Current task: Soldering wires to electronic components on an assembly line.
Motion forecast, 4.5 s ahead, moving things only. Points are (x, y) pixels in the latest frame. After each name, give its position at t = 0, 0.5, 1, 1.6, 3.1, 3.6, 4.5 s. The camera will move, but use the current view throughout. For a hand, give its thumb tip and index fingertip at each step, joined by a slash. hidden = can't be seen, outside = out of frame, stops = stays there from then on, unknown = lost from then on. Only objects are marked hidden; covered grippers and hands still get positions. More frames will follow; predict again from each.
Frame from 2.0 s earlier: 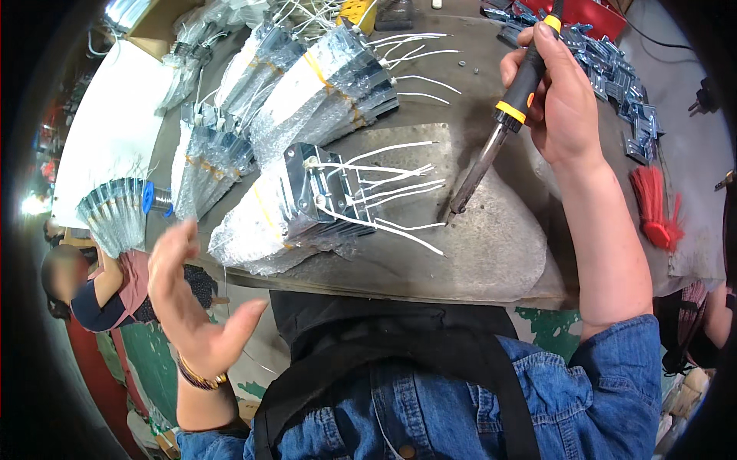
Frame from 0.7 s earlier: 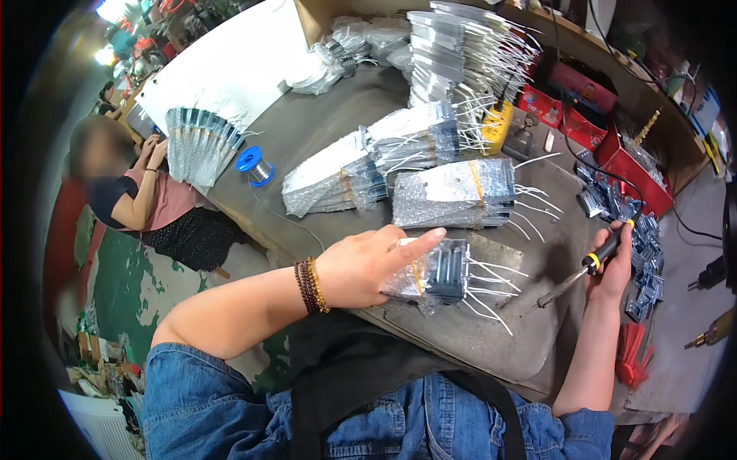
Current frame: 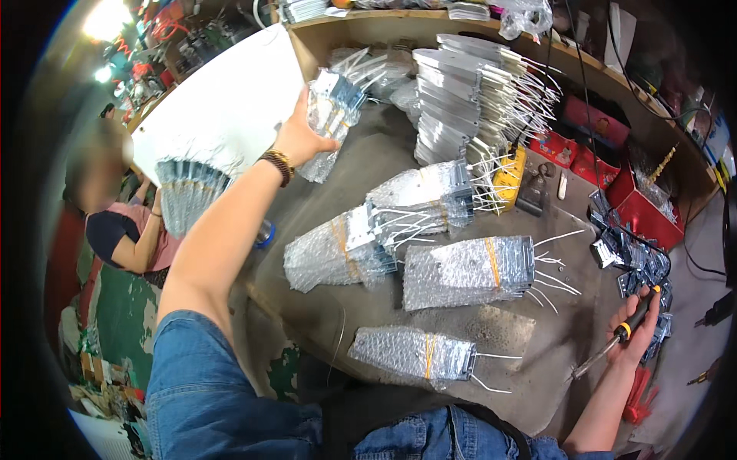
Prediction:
black and yellow soldering iron: (618, 337) (620, 350) (617, 344) (614, 322) (617, 342) stops
bubble-wrapped bundle of wired metal parts: (330, 121) (363, 113) (350, 118) (377, 133) hidden hidden hidden
slim bubble-wrapped bundle of wired metal parts: (415, 353) (415, 353) (415, 353) (421, 343) (352, 106) (357, 108) (370, 122)
left hand: (336, 143)/(303, 82) (361, 136)/(346, 95) (335, 131)/(324, 97) (401, 366)/(416, 333) (347, 112)/(338, 93) (351, 119)/(346, 90) (336, 160)/(332, 113)
right hand: (656, 296)/(645, 289) (657, 307)/(646, 298) (655, 300)/(641, 293) (651, 281)/(638, 278) (654, 297)/(641, 291) stops

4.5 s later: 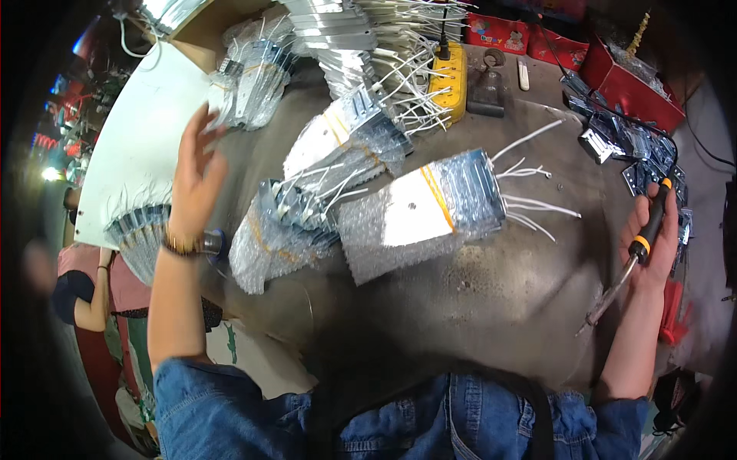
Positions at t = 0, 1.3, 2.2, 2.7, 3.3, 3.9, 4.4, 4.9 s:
black and yellow soldering iron: (634, 255) (612, 203) (625, 203) (627, 204) (629, 204) (622, 210) (620, 210) (642, 148)
large bubble-wrapped bundle of wired metal parts: (421, 214) (418, 223) (421, 280) (422, 281) (392, 334) (388, 359) (392, 340) (392, 347)
left hand: (225, 152)/(205, 106) (425, 202)/(415, 183) (413, 288)/(413, 237) (411, 289)/(431, 224) (360, 370)/(404, 283) (373, 374)/(348, 277) (385, 362)/(370, 315) (382, 372)/(369, 318)
right hand: (669, 193)/(651, 187) (673, 170)/(657, 175) (679, 169)/(666, 178) (677, 170)/(660, 173) (678, 170)/(662, 175) (670, 169)/(656, 176) (665, 169)/(645, 166) (701, 168)/(680, 143)

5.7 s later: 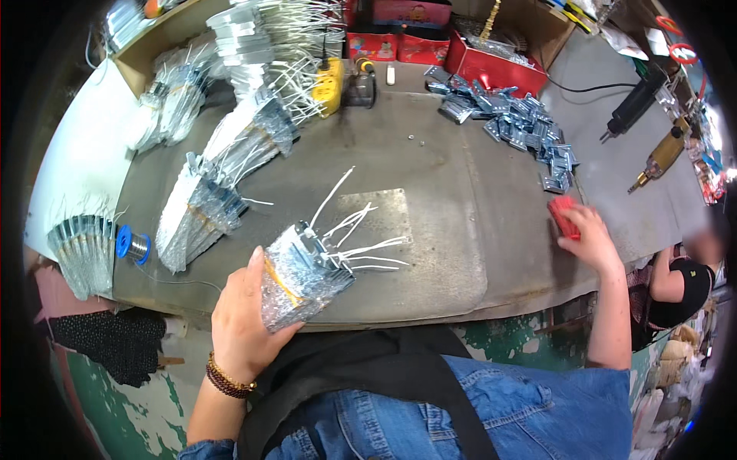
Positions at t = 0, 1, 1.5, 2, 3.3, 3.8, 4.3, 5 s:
black and yellow soldering iron: (365, 69) (365, 69) (365, 69) hidden hidden (422, 121) (417, 122) (416, 120)
large bubble-wrapped bundle of wired metal parts: (299, 277) (297, 282) (291, 278) (280, 287) stops
red bristle brush: (565, 217) (498, 228) (426, 279) (425, 256) (544, 203) stops
thin solder wire: (201, 283) (201, 283) (201, 283) (201, 283) (246, 221) (284, 178) (286, 172) (284, 166)
left hand: (292, 323)/(259, 250) (291, 330)/(256, 260) (286, 327)/(251, 254) (227, 376)/(203, 356) (248, 236)/(253, 226) (279, 169)/(277, 164) (273, 165)/(268, 161) (274, 158)/(270, 153)
right hand: (567, 237)/(564, 212) (486, 200)/(492, 198) (442, 296)/(437, 279) (423, 255)/(416, 247) (445, 30)/(445, 29) (461, 88)/(449, 98) stops

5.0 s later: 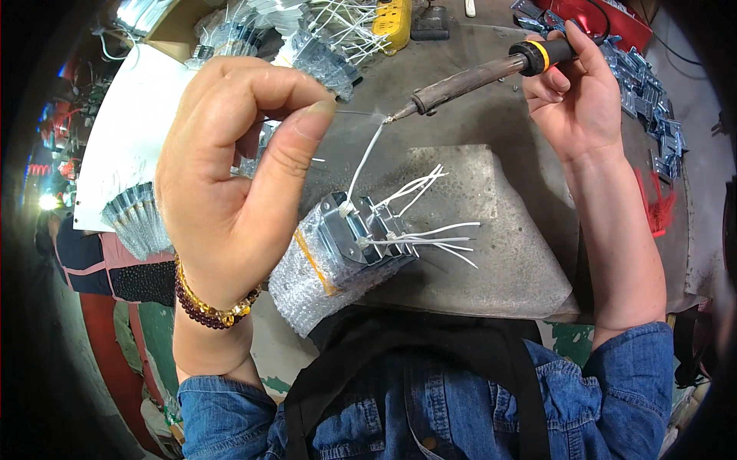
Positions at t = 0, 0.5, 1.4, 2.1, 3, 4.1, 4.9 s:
black and yellow soldering iron: (518, 61) (577, 82) (555, 116) (556, 115) (553, 118) hidden (537, 116)
thin solder wire: (347, 112) (370, 110) (400, 143) (405, 145) (401, 148) stops
left hand: (302, 115)/(296, 109) (361, 122)/(362, 114) (404, 143)/(400, 133) (403, 141)/(399, 132) (400, 143)/(399, 135) (404, 137)/(399, 134) (404, 137)/(400, 137)
right hand: (574, 30)/(555, 37) (642, 53)/(625, 56) (631, 68)/(608, 68) (641, 72)/(616, 69) (636, 73)/(611, 71) unknown

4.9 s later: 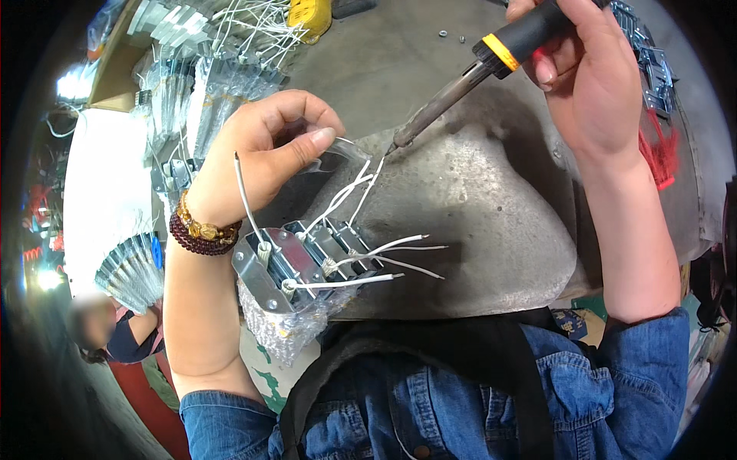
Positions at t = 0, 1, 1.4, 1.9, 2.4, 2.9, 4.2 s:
black and yellow soldering iron: (485, 66) (472, 75) (483, 69) (500, 68) (546, 81) (565, 83) (574, 72)
thin solder wire: (347, 140) (359, 144) (342, 137) (332, 146) (341, 177) (383, 200) (299, 105)
left hand: (331, 136)/(331, 135) (346, 141)/(341, 141) (324, 136)/(325, 133) (312, 144)/(313, 132) (322, 174)/(324, 145) (360, 201)/(342, 142) (244, 130)/(233, 80)
right hand: outside outside/(533, 2) outside outside outside unknown

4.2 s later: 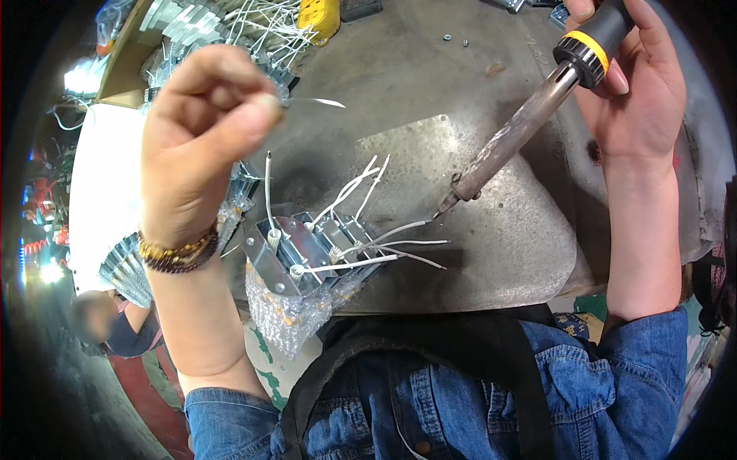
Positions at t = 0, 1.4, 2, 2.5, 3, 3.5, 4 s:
black and yellow soldering iron: (570, 71) (557, 70) (557, 73) (557, 71) (556, 68) (561, 75) (553, 77)
thin solder wire: (311, 100) (352, 263) (366, 264) (368, 249) (367, 241) (316, 281) (255, 422)
left hand: (259, 121)/(250, 75) (288, 277)/(263, 257) (305, 284)/(282, 266) (301, 262)/(284, 243) (315, 256)/(282, 232) (273, 298)/(258, 281) (244, 425)/(233, 424)

